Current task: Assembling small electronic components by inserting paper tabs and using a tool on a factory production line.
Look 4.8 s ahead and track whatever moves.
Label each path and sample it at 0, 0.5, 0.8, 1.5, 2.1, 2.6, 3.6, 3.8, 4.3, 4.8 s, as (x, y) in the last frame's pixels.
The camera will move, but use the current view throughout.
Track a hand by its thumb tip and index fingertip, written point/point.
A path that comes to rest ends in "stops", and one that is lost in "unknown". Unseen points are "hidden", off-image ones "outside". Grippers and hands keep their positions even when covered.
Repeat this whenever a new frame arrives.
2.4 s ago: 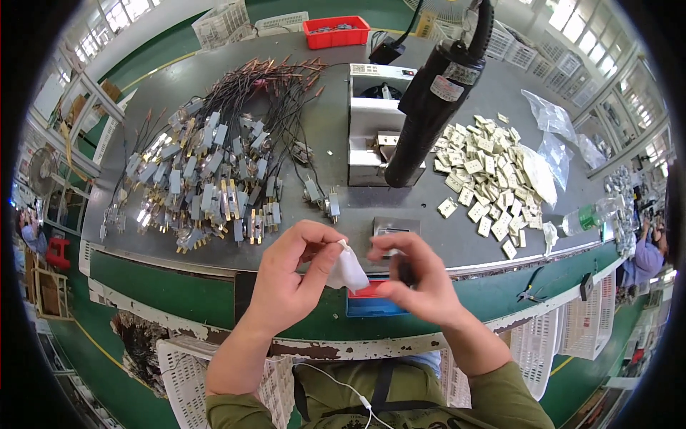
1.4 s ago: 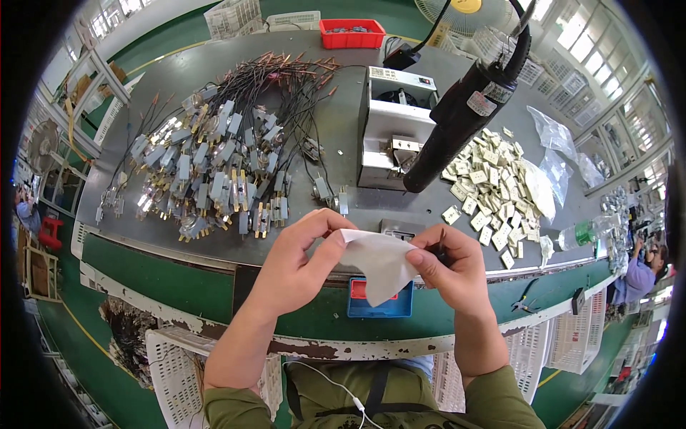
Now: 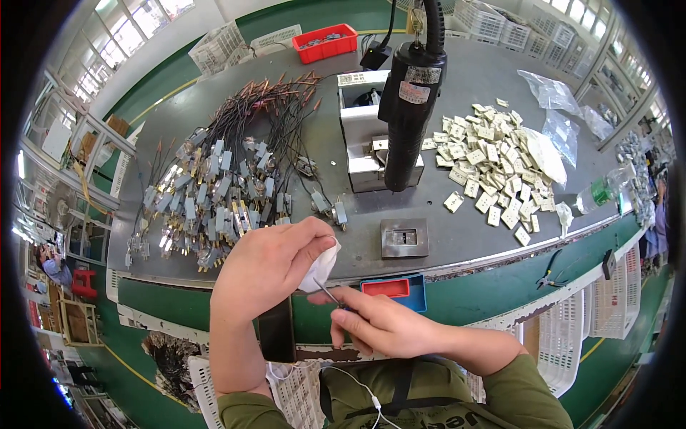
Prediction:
white paper tissue: (320, 267) (328, 262) (329, 246) (338, 261) (360, 267) (363, 282) (379, 284) (398, 282) (426, 228) (424, 239)
small screwdriver with dark blue handle: (339, 302) (347, 286) (346, 285) (365, 288) (379, 290) (375, 279) (407, 287) (421, 282) hidden hidden
grey component with brass prongs and black wire: (340, 213) (340, 213) (340, 213) (340, 213) (340, 213) (340, 213) (340, 213) (341, 209) (347, 316) (474, 349)
left hand: (328, 245)/(322, 240) (324, 241)/(322, 238) (324, 241)/(322, 239) (344, 286)/(344, 269) (354, 277)/(351, 265) (356, 270)/(353, 261) (365, 271)/(363, 251) (349, 224)/(331, 205) (327, 315)/(332, 298) (471, 359)/(478, 337)
right hand: (338, 319)/(315, 301) (345, 296)/(324, 284) (344, 294)/(325, 281) (351, 291)/(338, 283) (361, 298)/(363, 274) (379, 280)/(367, 261) (388, 285)/(388, 276) (404, 281)/(405, 276) (431, 225)/(431, 214) (443, 15)/(371, 17)

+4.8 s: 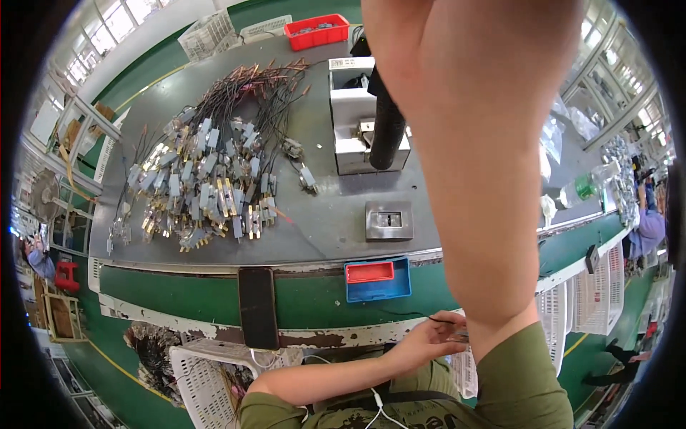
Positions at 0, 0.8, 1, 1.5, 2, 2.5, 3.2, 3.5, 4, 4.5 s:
white paper tissue: (412, 216) (408, 234) (407, 239) (382, 273) (384, 267) (366, 299) (366, 307) (368, 313) stops
small screwdriver with dark blue handle: hidden hidden (454, 237) (399, 269) (407, 263) (394, 294) (391, 298) stops
grey component with brass prongs and black wire: (460, 336) (477, 360) (388, 354) (316, 322) (316, 316) (329, 311) (335, 317) stops
left hand: (458, 346)/(463, 323) (469, 375)/(484, 349) (388, 370)/(389, 346) (330, 339)/(308, 314) (330, 336)/(307, 308) (342, 333)/(317, 301) (347, 340)/(327, 305) stops
right hand: outside (493, 146)/(470, 123) (442, 243)/(434, 230) (396, 272)/(394, 268) (401, 269)/(401, 264) (380, 304)/(375, 296) (377, 311)/(372, 302) (375, 311)/(369, 304) stops

